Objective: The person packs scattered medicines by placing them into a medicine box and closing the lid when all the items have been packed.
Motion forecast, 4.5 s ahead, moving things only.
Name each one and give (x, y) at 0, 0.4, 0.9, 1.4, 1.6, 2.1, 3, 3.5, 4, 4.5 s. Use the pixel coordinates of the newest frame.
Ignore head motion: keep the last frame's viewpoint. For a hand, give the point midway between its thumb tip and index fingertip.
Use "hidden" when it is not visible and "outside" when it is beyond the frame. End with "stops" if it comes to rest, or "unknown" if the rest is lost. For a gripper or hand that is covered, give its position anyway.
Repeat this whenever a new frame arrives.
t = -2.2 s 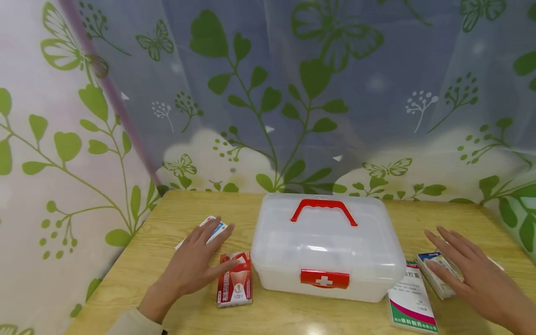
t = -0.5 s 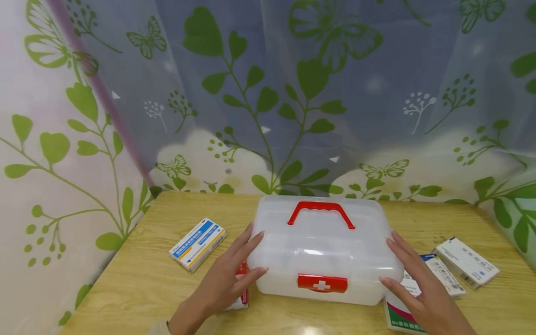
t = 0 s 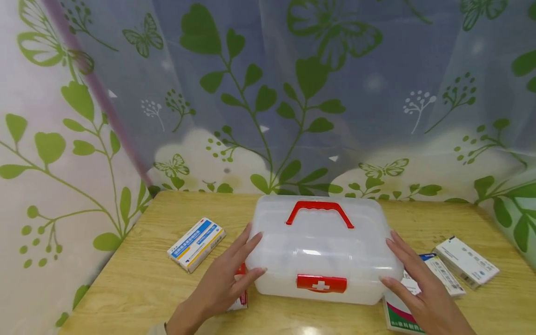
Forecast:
white plastic first-aid box with clear lid and red handle: (322, 251) (321, 250) (323, 248) (325, 248) (325, 248) (326, 247) (325, 243) (325, 239) (325, 237) (323, 234)
left hand: (263, 248) (262, 246) (261, 238) (260, 229) (261, 231) (259, 223) (255, 192) (255, 177) (252, 167) (253, 162)
right hand: (376, 252) (377, 250) (382, 243) (384, 240) (387, 237) (391, 228) (392, 194) (392, 177) (389, 164) (388, 158)

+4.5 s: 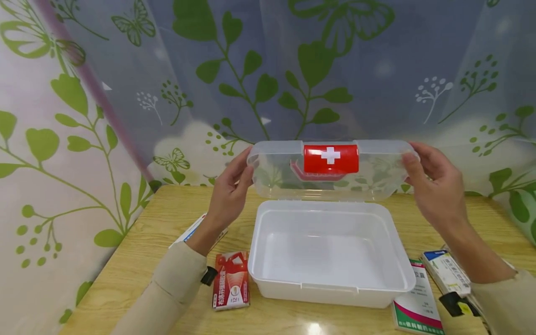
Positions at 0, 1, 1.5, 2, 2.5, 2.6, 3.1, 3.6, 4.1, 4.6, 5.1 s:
white plastic first-aid box with clear lid and red handle: (328, 233) (328, 229) (327, 227) (328, 230) (327, 237) (327, 237) (327, 244) (327, 248) stops
left hand: (253, 158) (257, 154) (261, 159) (261, 164) (262, 171) (262, 172) (263, 179) (262, 185) stops
right hand: (399, 152) (389, 156) (382, 158) (377, 163) (375, 172) (374, 174) (373, 182) (371, 188) stops

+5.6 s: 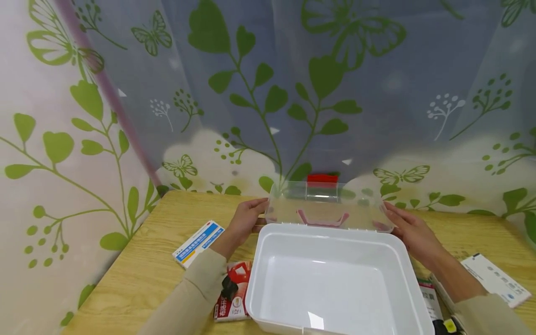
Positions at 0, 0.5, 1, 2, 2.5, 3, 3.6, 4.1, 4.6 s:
left hand: (269, 200) (268, 202) (271, 207) (268, 208) (255, 229) (261, 243) (258, 248) stops
right hand: (378, 206) (377, 209) (377, 211) (383, 215) (393, 236) (395, 252) (396, 251) (398, 252) (428, 243)

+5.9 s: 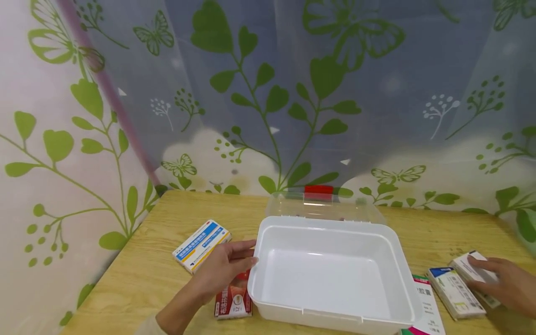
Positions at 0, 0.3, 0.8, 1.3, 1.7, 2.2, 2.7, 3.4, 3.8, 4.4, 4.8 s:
white medicine carton with small blue dot: hidden hidden hidden (478, 278) (475, 266) (428, 224) (364, 204) (297, 217) (295, 234) (289, 253) (287, 261)

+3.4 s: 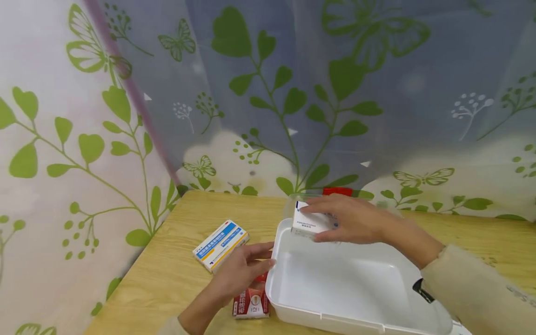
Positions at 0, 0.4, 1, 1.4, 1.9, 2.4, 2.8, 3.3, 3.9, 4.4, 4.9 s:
white medicine carton with small blue dot: (317, 219) (313, 236) (311, 253) (309, 261) (305, 260) (307, 260) (315, 258) stops
right hand: (306, 223) (304, 235) (299, 254) (298, 263) (297, 265) (296, 265) (303, 248) (409, 217) (459, 283) stops

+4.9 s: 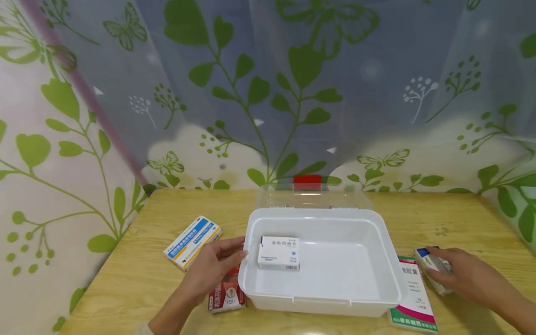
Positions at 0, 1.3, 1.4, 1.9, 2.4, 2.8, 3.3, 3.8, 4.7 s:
white and blue vitamin E carton: (436, 269) (349, 187) (329, 187) (285, 219) (279, 249) (276, 259) (271, 270) (272, 278) (272, 279)
right hand: (417, 256) (337, 182) (319, 184) (276, 218) (268, 246) (266, 257) (261, 265) (263, 274) (266, 278)

